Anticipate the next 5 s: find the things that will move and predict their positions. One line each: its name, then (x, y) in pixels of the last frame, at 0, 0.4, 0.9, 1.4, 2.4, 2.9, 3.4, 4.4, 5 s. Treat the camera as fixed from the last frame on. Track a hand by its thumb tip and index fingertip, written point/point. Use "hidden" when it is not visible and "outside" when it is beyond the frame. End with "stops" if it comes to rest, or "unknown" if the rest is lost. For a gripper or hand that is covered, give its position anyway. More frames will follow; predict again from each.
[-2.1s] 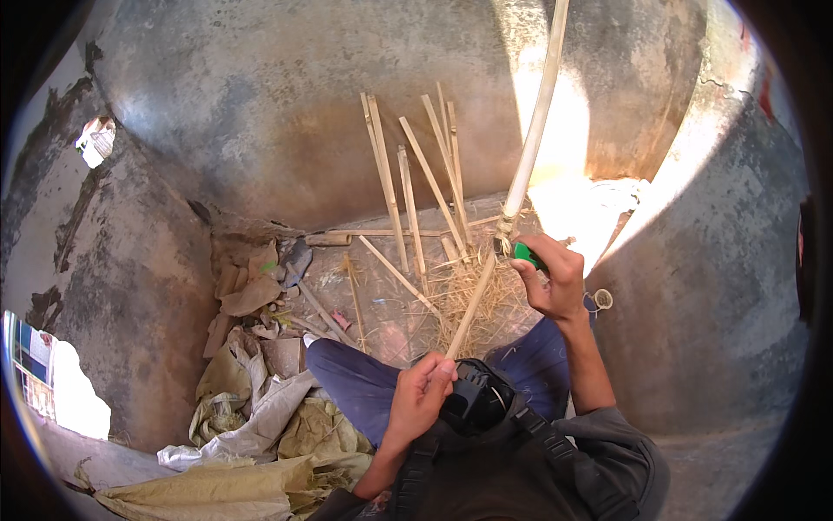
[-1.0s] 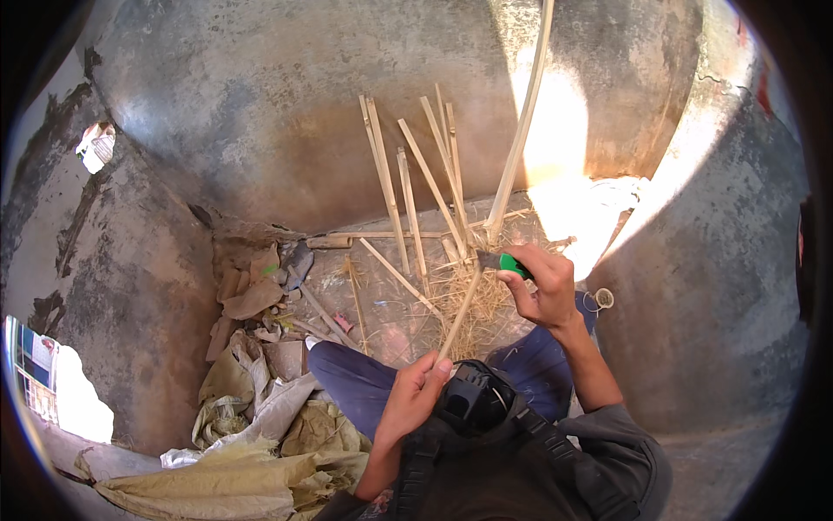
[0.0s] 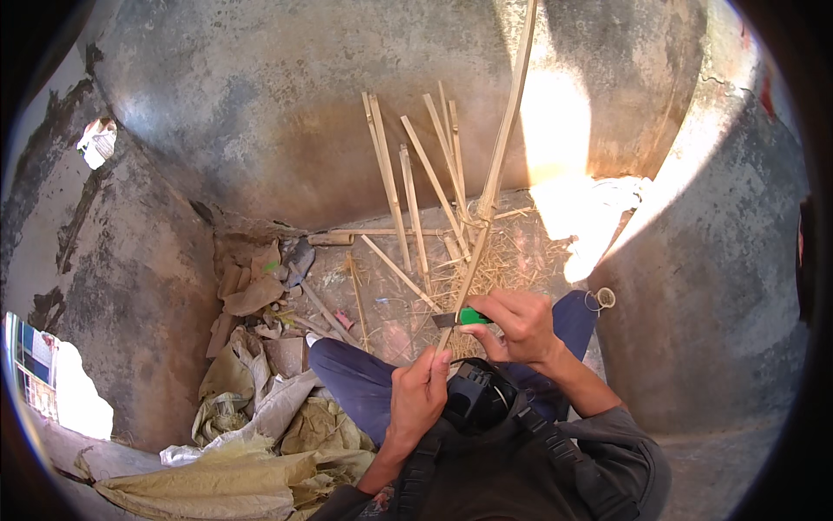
long bamboo strip: (485, 219) (487, 229) (478, 244) (490, 256) (481, 252) (484, 258) (428, 251) (467, 256) (472, 266)
green utility knife: (472, 317) (513, 257) (501, 270) (504, 281) (515, 287) (518, 288) (542, 263) (503, 291) (522, 276)
left hand: (446, 352)/(441, 365) (448, 359)/(444, 373) (443, 342)/(459, 326) (449, 340)/(462, 324) (439, 338)/(446, 327) (439, 342)/(452, 332) (397, 334)/(422, 335) (430, 344)/(441, 336) (439, 335)/(442, 358)
right hand: (463, 326)/(472, 306) (500, 263)/(508, 246) (489, 279)/(496, 263) (509, 281)/(487, 295) (484, 285)/(485, 260) (501, 289)/(491, 266) (528, 272)/(502, 245) (474, 285)/(463, 273) (481, 285)/(485, 292)

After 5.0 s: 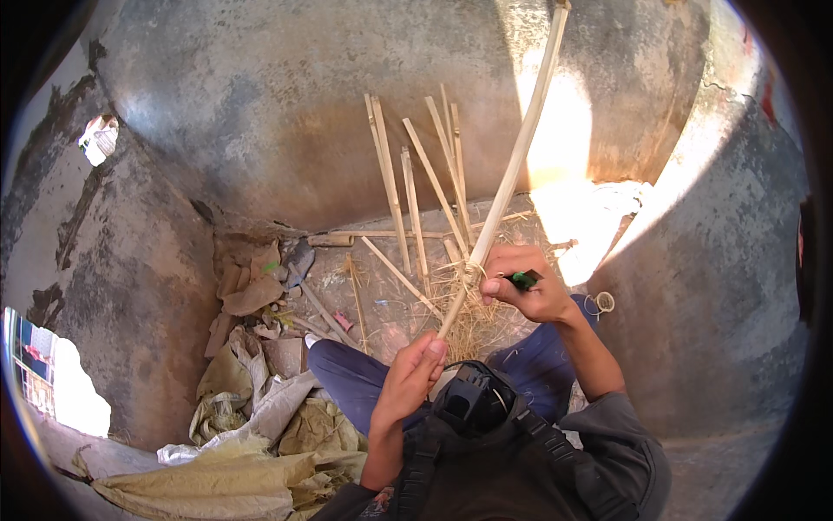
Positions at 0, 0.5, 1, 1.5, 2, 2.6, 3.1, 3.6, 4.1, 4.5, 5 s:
long bamboo strip: (472, 270) (513, 310) (442, 261) (459, 262) (459, 265) (466, 267) (468, 271) (471, 268) (451, 266) (473, 279) (475, 269)
green utility knife: (522, 280) (555, 287) (535, 249) (487, 292) (488, 287) (488, 295) (491, 291) (480, 288) (504, 304) (494, 300) (500, 295)
left hand: (439, 338)/(441, 360) (458, 364)/(451, 389) (417, 329)/(425, 352) (430, 335)/(434, 354) (429, 336)/(440, 348) (435, 334)/(437, 347) (439, 339)/(438, 341) (440, 334)/(433, 339) (420, 331)/(423, 369) (432, 335)/(431, 377) (443, 335)/(440, 373)
right hand: (482, 289)/(485, 296) (565, 315)/(552, 336) (520, 258)/(533, 229) (483, 299)/(476, 286) (484, 293)/(481, 284) (478, 303)/(488, 292) (481, 302)/(492, 289) (473, 299)/(491, 289) (499, 309)/(489, 300) (481, 309)/(481, 296) (483, 302)/(491, 291)

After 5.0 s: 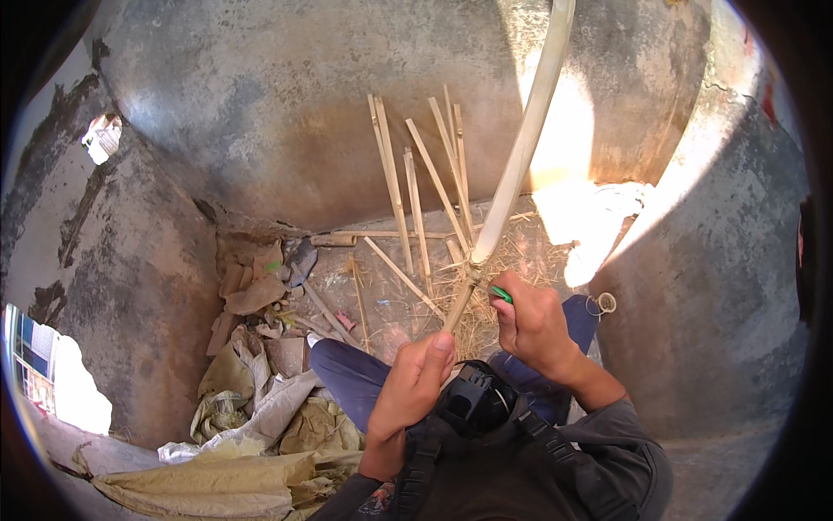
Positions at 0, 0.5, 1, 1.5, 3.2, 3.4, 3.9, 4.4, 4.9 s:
long bamboo strip: (476, 268) (468, 259) (477, 264) (479, 263) (475, 246) (475, 246) (481, 248) (479, 246) (471, 257)
green utility knife: (501, 294) (498, 280) (499, 297) (473, 324) (475, 313) (478, 307) (478, 311) (489, 282) (487, 291)
left hand: (445, 334)/(442, 372) (438, 329)/(441, 334) (439, 330)/(443, 359) (456, 338)/(459, 344) (445, 347)/(450, 364) (448, 349)/(451, 366) (454, 350)/(455, 363) (451, 352)/(450, 364) (438, 355)/(446, 380)
right hand: (485, 301)/(492, 291) (489, 289)/(493, 299) (491, 310)/(486, 292) (460, 336)/(471, 312) (462, 327)/(472, 303) (467, 316)/(478, 294) (466, 321)/(478, 299) (472, 291)/(487, 272) (473, 305)/(478, 292)

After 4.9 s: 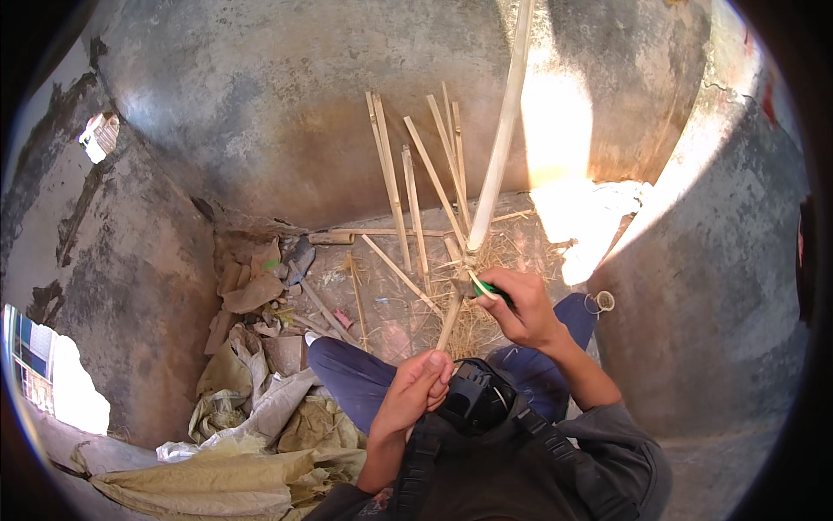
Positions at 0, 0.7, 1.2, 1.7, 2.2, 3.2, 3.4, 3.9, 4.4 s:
long bamboo strip: (471, 255) (475, 254) (459, 255) (477, 252) (476, 256) (468, 254) (450, 252) (462, 258) (461, 254)
green utility knife: (487, 289) (493, 279) (512, 301) (506, 274) (504, 276) (531, 262) (534, 242) (490, 279) (482, 276)
left hand: (437, 353)/(445, 379) (440, 350)/(444, 382) (431, 349)/(439, 374) (440, 343)/(442, 366) (441, 346)/(445, 371) (432, 342)/(436, 370) (418, 335)/(421, 369) (424, 339)/(425, 376) (437, 348)/(434, 371)
right hand: (473, 303)/(478, 290) (475, 293)/(489, 277) (518, 298)/(493, 308) (469, 279)/(465, 263) (481, 275)/(489, 280) (496, 268)/(487, 257) (513, 246)/(510, 221) (486, 288)/(481, 272) (477, 285)/(478, 272)

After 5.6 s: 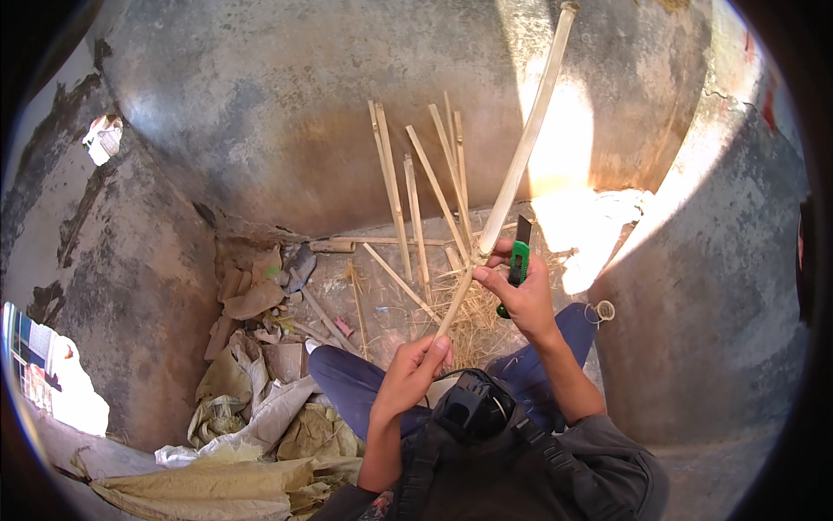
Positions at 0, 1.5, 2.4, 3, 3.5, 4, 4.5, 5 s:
long bamboo strip: (480, 257) (463, 283) (471, 264) (464, 315) (448, 317) (458, 333) (456, 334) (446, 330)
green utility knife: (518, 263) (489, 285) (516, 259) (519, 278) (488, 308) (489, 313) (512, 272) (491, 302)
left hand: (443, 338)/(448, 364) (415, 324)/(402, 317) (447, 309)/(439, 293) (456, 338)/(471, 339) (447, 338)/(457, 332) (457, 350)/(457, 337) (452, 359)/(454, 355) (441, 355)/(452, 360)
right hand: (474, 274)/(484, 247) (490, 287)/(471, 271) (485, 256)/(469, 242) (484, 284)/(478, 269) (481, 318)/(484, 297) (479, 325)/(486, 303) (512, 270)/(517, 249) (484, 309)/(488, 292)

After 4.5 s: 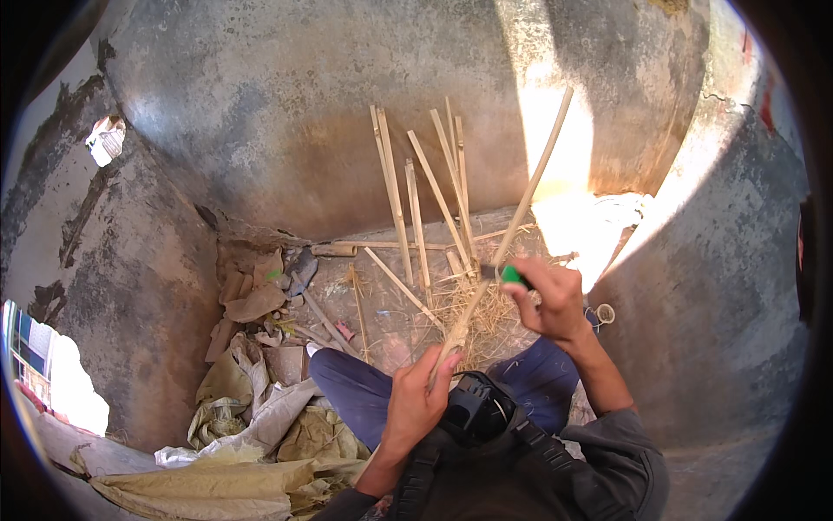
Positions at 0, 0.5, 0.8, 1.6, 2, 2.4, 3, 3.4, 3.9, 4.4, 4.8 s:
long bamboo strip: (457, 336) (448, 333) (450, 339) (444, 373) (433, 343) (451, 343) (451, 339) (444, 346) (438, 346) (421, 344) (445, 336)
green utility knife: (513, 275) (492, 305) (478, 318) (581, 176) (505, 287) (477, 322) (489, 303) (510, 249) (518, 212) (546, 241) (483, 307)
left hand: (453, 361)/(455, 358) (443, 357)/(453, 362) (446, 355)/(456, 361) (437, 389)/(444, 398) (425, 363)/(442, 365) (447, 362)/(446, 341) (445, 363)/(443, 342) (438, 369)/(437, 352) (433, 368)/(435, 352) (414, 361)/(433, 357) (444, 360)/(440, 345)
right hand: (513, 274)/(518, 253) (485, 312)/(489, 295) (470, 329)/(477, 311) (571, 180)/(567, 180) (496, 293)/(501, 278) (466, 334)/(475, 315) (475, 314)/(488, 296) (497, 258)/(509, 243) (511, 212)/(518, 203) (542, 239)/(547, 244) (476, 318)/(482, 301)

